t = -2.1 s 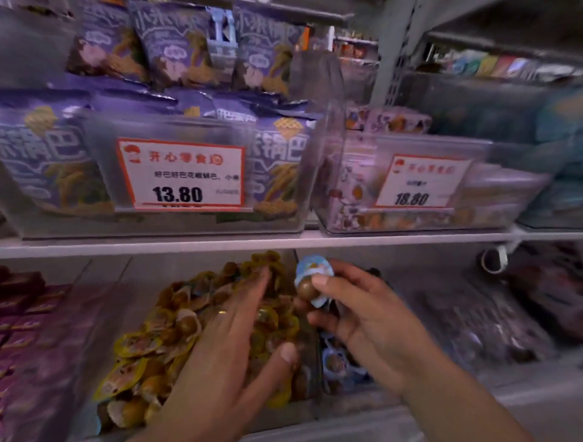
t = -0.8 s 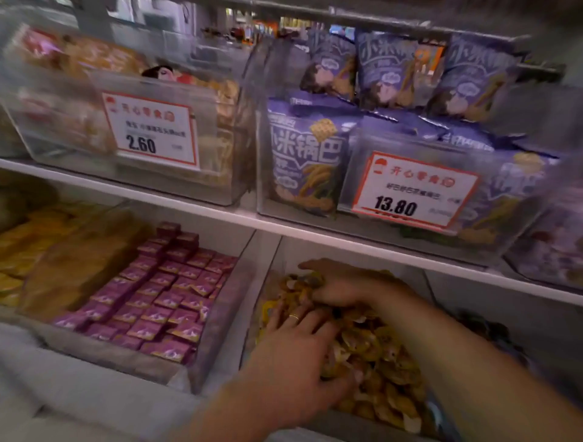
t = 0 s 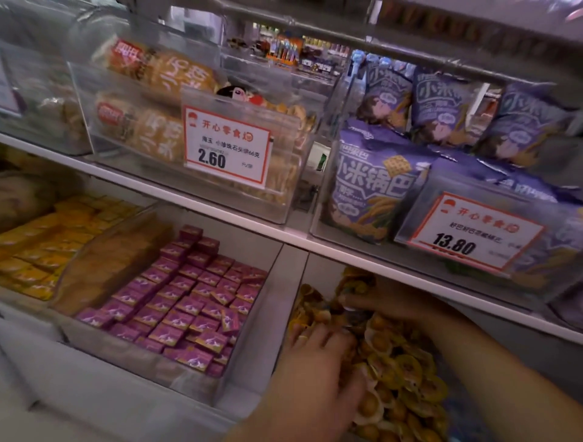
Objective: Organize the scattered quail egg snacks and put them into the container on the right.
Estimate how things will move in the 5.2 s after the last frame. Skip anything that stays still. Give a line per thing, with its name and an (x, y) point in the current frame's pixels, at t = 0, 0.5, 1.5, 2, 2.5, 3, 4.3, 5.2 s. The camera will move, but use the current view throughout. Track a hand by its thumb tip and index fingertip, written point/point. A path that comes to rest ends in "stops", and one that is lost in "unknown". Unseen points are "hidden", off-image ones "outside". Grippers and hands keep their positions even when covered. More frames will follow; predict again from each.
blue quail egg snack packet: hidden hidden (453, 342) (535, 388) hidden hidden hidden hidden
blue quail egg snack packet: hidden hidden hidden hidden hidden (325, 385) (379, 332) (266, 344)
left hand: (367, 370)/(363, 330) (389, 378)/(384, 350) (415, 348)/(421, 318) (348, 328)/(366, 317) (276, 330)/(294, 319) (274, 338)/(297, 326) (335, 328)/(344, 322) (279, 301)/(289, 298)
right hand: (340, 301)/(342, 293) (389, 357)/(376, 318) (432, 328)/(419, 331) (516, 365)/(492, 348) (288, 389)/(285, 327) (313, 332)/(309, 291) (376, 311)/(373, 302) (300, 376)/(279, 380)

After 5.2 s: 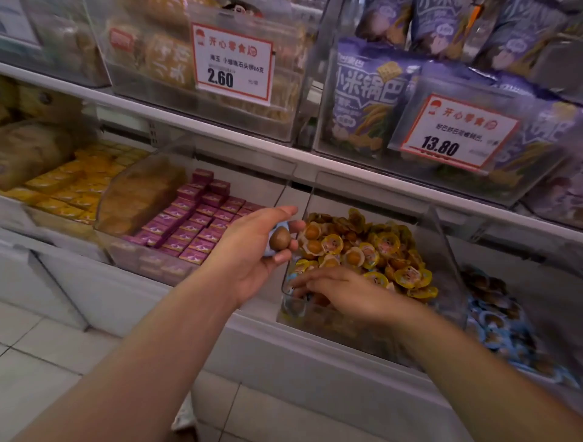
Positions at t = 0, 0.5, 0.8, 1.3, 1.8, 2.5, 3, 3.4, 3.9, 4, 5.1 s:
blue quail egg snack packet: (280, 239) (267, 240) (271, 241) (381, 231) (511, 263) hidden hidden hidden hidden hidden hidden
blue quail egg snack packet: hidden (296, 278) (299, 275) (381, 285) (500, 299) hidden hidden hidden hidden hidden hidden
bunch of blue quail egg snack packets: hidden hidden hidden hidden (307, 292) (307, 292) (307, 292) (297, 289) (293, 299) (292, 299) (337, 276)
left hand: (289, 215)/(298, 214) (283, 215)/(291, 213) (288, 212)/(294, 213) (397, 230)/(396, 206) (513, 324)/(480, 238) (383, 245)/(389, 247) (289, 286)/(311, 262) (286, 267)/(303, 252) (282, 267)/(299, 256) (281, 267)/(298, 256) (353, 242)/(367, 248)
right hand: (309, 280)/(291, 285) (284, 289)/(290, 283) (292, 283)/(293, 276) (398, 243)/(355, 237) (469, 264)/(458, 251) (582, 274)/(566, 264) (300, 310)/(292, 284) (280, 308)/(276, 288) (284, 314)/(283, 301) (285, 313)/(286, 307) (379, 256)/(347, 245)

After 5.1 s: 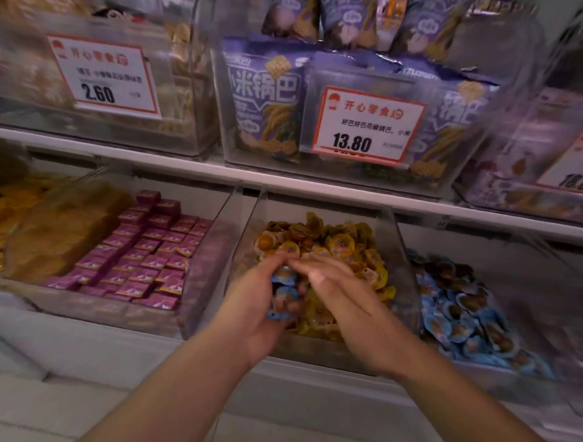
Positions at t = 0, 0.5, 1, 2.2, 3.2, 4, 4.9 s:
bunch of blue quail egg snack packets: (283, 292) (249, 274) (281, 278) (280, 272) hidden (317, 275) (477, 265)
blue quail egg snack packet: hidden hidden hidden hidden (308, 304) (360, 288) (473, 282)
left hand: (293, 253)/(311, 258) (260, 238)/(277, 237) (274, 251)/(292, 252) (280, 248)/(289, 245) (302, 297)/(292, 293) (349, 271)/(344, 269) (362, 263)/(375, 258)
right hand: (311, 269)/(281, 260) (301, 314)/(297, 329) (307, 291)/(307, 255) (331, 254)/(325, 255) (311, 306)/(300, 282) (344, 258)/(335, 258) (468, 251)/(459, 256)

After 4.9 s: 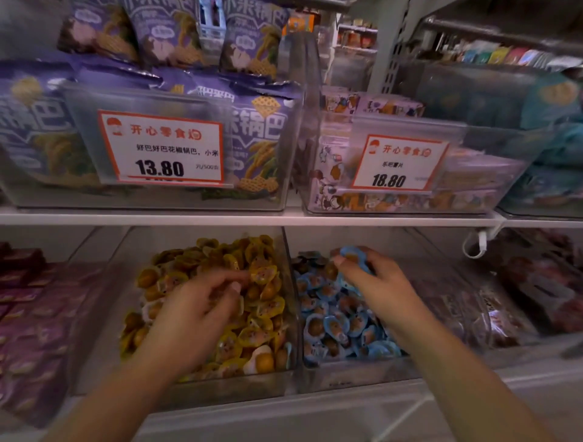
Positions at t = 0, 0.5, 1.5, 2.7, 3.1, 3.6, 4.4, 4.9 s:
blue quail egg snack packet: hidden hidden (235, 294) (304, 284) (303, 282) (224, 296) (220, 303) (238, 325)
blue quail egg snack packet: hidden hidden hidden hidden (279, 349) (237, 326) (224, 308) (215, 297)
left hand: (239, 284)/(254, 276) (203, 344)/(197, 338) (232, 297)/(226, 301) (298, 341)/(285, 328) (283, 354)/(277, 337) (211, 294)/(215, 279) (175, 324)/(182, 295) (206, 285)/(212, 278)
right hand: (337, 252)/(333, 257) (267, 300)/(242, 299) (229, 299)/(228, 262) (293, 277)/(284, 268) (292, 274)/(282, 266) (203, 290)/(202, 277) (208, 307)/(190, 305) (215, 267)/(201, 282)

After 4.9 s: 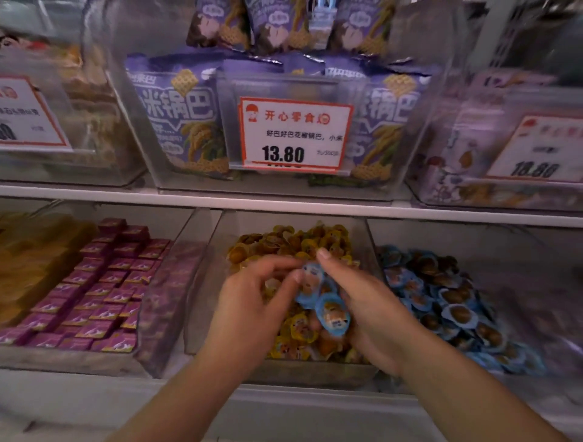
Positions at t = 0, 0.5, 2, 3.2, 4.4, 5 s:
blue quail egg snack packet: hidden hidden (347, 309) (341, 310) (261, 271) (248, 257)
blue quail egg snack packet: hidden hidden hidden hidden (255, 340) (275, 297)
left hand: (302, 272)/(309, 266) (378, 347)/(368, 298) (363, 324)/(351, 294) (351, 326)/(356, 305) (254, 266)/(267, 262) (239, 245)/(254, 248)
right hand: (313, 255)/(294, 269) (415, 270)/(408, 268) (385, 278)/(372, 281) (387, 278)/(372, 282) (293, 300)/(283, 285) (266, 295)/(273, 294)

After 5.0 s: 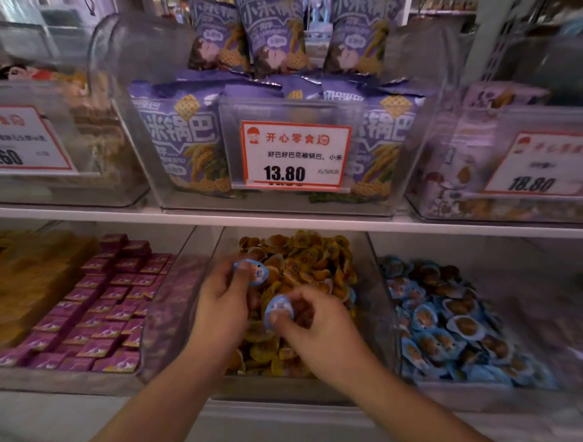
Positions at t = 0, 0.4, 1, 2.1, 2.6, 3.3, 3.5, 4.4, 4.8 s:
blue quail egg snack packet: (251, 272) (326, 264) (460, 266) hidden hidden hidden hidden hidden hidden
blue quail egg snack packet: (278, 312) (337, 318) (437, 294) hidden hidden hidden hidden hidden hidden
blue quail egg snack packet: hidden hidden hidden hidden hidden (350, 300) (354, 304) (247, 279) (247, 286)
left hand: (241, 260)/(256, 263) (319, 259)/(337, 251) (426, 294)/(411, 248) (318, 288)/(312, 274) (354, 314)/(349, 275) (357, 327)/(362, 302) (359, 326)/(362, 303) (255, 271)/(272, 266) (253, 272)/(260, 262)
right hand: (269, 311)/(276, 310) (340, 266)/(308, 271) (444, 265)/(435, 278) (385, 293)/(379, 256) (380, 290)/(379, 254) (385, 292)/(377, 255) (384, 292)/(378, 256) (271, 320)/(268, 288) (277, 301)/(280, 285)

